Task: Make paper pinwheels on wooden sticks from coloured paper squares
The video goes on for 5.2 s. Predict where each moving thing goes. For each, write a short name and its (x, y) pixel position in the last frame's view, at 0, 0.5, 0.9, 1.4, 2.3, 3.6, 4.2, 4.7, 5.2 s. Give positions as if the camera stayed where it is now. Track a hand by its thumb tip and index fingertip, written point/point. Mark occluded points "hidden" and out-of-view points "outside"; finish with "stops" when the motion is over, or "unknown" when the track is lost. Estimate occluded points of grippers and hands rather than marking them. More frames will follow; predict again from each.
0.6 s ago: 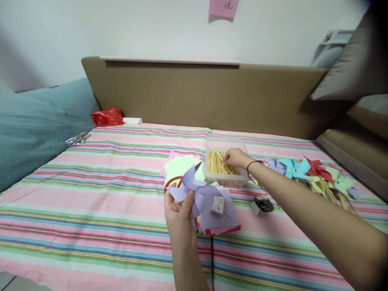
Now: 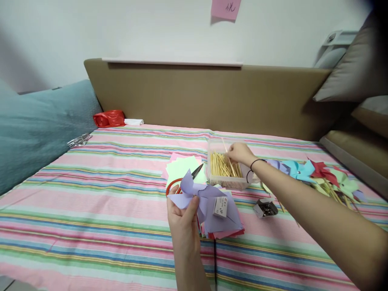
purple paper pinwheel head: (195, 194) (210, 190) (238, 189) (251, 192) (261, 195) (260, 196) (262, 198) (264, 200) (259, 197)
wooden stick: (229, 156) (269, 206) (276, 205) (296, 215) (290, 214) (280, 211) (288, 210) (293, 210) (283, 213)
left hand: (196, 194)/(179, 184) (213, 190)/(195, 181) (243, 189)/(217, 179) (259, 192)/(229, 180) (270, 196)/(237, 182) (267, 195)/(239, 185) (269, 197)/(241, 186) (270, 198)/(243, 187) (266, 195)/(239, 186)
right hand: (228, 156)/(229, 158) (270, 205)/(264, 203) (278, 207)/(271, 205) (281, 207)/(272, 210) (278, 206)/(268, 207) (268, 210)/(261, 213) (272, 209)/(267, 209) (275, 208)/(270, 208) (266, 211)/(262, 213)

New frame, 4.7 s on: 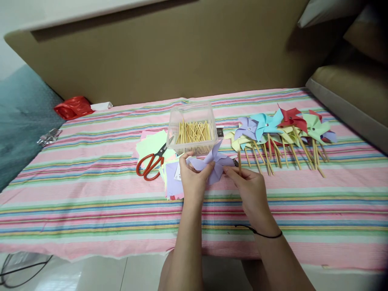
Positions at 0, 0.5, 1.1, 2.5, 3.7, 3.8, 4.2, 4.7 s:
purple paper pinwheel head: (213, 162) (209, 161) (211, 162) (210, 161) (203, 160) (204, 159) (208, 166) (206, 176)
wooden stick: (240, 167) (231, 171) (232, 170) (230, 172) (246, 167) (246, 166) (226, 170) (220, 174)
left hand: (215, 161)/(194, 154) (210, 158)/(189, 155) (214, 161)/(194, 156) (213, 159)/(191, 154) (203, 158)/(187, 156) (205, 159)/(192, 156) (209, 164)/(194, 149) (206, 166)/(188, 148)
right hand: (223, 168)/(222, 169) (215, 173)/(215, 175) (218, 172)/(217, 177) (216, 174)/(215, 178) (245, 155)/(231, 161) (244, 156)/(232, 159) (225, 171)/(214, 161) (223, 176)/(216, 174)

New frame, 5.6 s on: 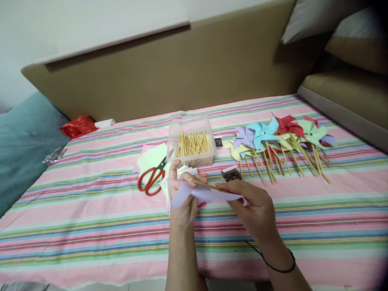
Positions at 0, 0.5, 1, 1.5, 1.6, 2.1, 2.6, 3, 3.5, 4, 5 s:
purple paper pinwheel head: (200, 192) (200, 191) (195, 200) (192, 205) (192, 206) (194, 191) (179, 168) (187, 157) (190, 152) (193, 152) (356, 117)
wooden stick: (213, 188) (213, 186) (210, 193) (209, 196) (209, 197) (212, 192) (203, 191) (211, 182) (211, 179) (211, 176) (360, 147)
left hand: (196, 184)/(176, 158) (198, 183)/(175, 158) (188, 188)/(178, 165) (182, 183)/(180, 169) (182, 183)/(180, 170) (191, 182)/(177, 166) (177, 166)/(161, 169) (166, 166)/(167, 170) (196, 168)/(194, 172) (188, 166)/(187, 168) (186, 168)/(182, 165)
right hand: (225, 193)/(216, 188) (223, 191)/(215, 188) (221, 196)/(213, 192) (219, 197)/(213, 198) (218, 198)/(213, 198) (217, 196)/(210, 191) (211, 204)/(213, 215) (219, 194)/(220, 203) (218, 193)/(217, 199) (219, 196)/(217, 194) (360, 161)/(352, 167)

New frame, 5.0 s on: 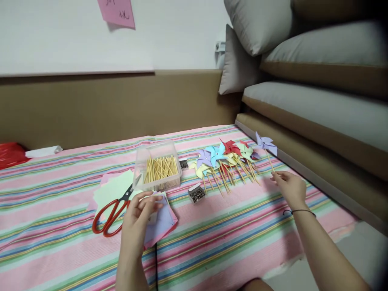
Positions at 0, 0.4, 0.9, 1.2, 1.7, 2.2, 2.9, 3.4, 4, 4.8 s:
purple paper pinwheel head: (264, 144) (252, 150) stops
wooden stick: (270, 162) (262, 166) stops
purple paper square with diagonal cuts: (159, 224) (159, 224) (159, 224) (159, 224) (159, 224) (153, 226) (146, 222) (152, 224) (170, 212) (193, 191)
small white box: (154, 212) (154, 212) (154, 212) (154, 212) (152, 216) (150, 214) (124, 217) (122, 216) (155, 218) (152, 211)
left hand: (155, 196)/(152, 194) (142, 197)/(140, 195) (139, 201)/(124, 201) (164, 212)/(142, 198) (159, 220)/(143, 201) (156, 217)/(138, 200) (128, 218)/(107, 212) (127, 217)/(104, 214) (157, 228)/(154, 207) (164, 242)/(153, 201)
right hand: (272, 171)/(272, 176) (265, 169)/(268, 172) (267, 172)/(263, 172) (176, 209)/(175, 208) (171, 214)/(170, 213) (164, 217)/(162, 216) (163, 214)/(166, 208) (173, 203)/(172, 201) (184, 196)/(183, 201) (201, 191)/(200, 190)

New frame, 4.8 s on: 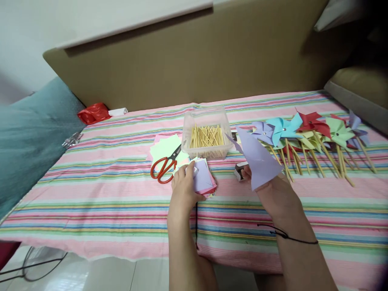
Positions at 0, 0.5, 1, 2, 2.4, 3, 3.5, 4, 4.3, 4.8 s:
purple paper square with diagonal cuts: (258, 159) (247, 160) (243, 166) (258, 170) (254, 170) (251, 170) (251, 172) (249, 173) (245, 168) (246, 169)
left hand: (203, 199)/(196, 163) (218, 165)/(211, 152) (232, 163)/(218, 156) (246, 169)/(234, 159) (246, 168)/(235, 161) (248, 171)/(237, 162) (244, 168)/(232, 165) (246, 172)/(232, 164) (242, 167)/(226, 159) (240, 163)/(224, 159)
right hand: (262, 164)/(257, 162) (255, 167)/(259, 157) (256, 170)/(259, 164) (269, 177)/(266, 184) (264, 176)/(262, 181) (250, 171)/(254, 172) (248, 173)/(252, 171) (247, 172)/(252, 171) (247, 169)/(263, 156) (244, 168)/(257, 156)

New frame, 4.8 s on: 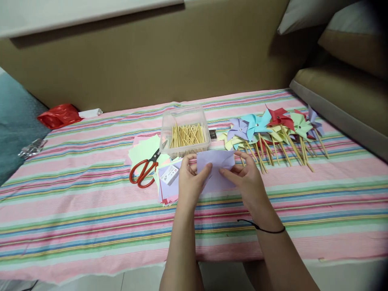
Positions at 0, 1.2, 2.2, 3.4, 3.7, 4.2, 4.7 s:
purple paper square with diagonal cuts: (216, 169) (215, 171) (224, 188) (221, 190) (220, 189) (220, 186) (215, 176)
left hand: (215, 163)/(201, 159) (218, 167)/(204, 162) (218, 174)/(208, 163) (223, 182)/(216, 180) (222, 180)/(215, 180) (220, 175)/(212, 169) (215, 170)/(200, 158)
right hand: (219, 167)/(232, 153) (219, 167)/(230, 153) (221, 183)/(224, 165) (221, 184)/(223, 166) (221, 184)/(223, 164) (221, 179)/(227, 164) (217, 171)/(230, 160)

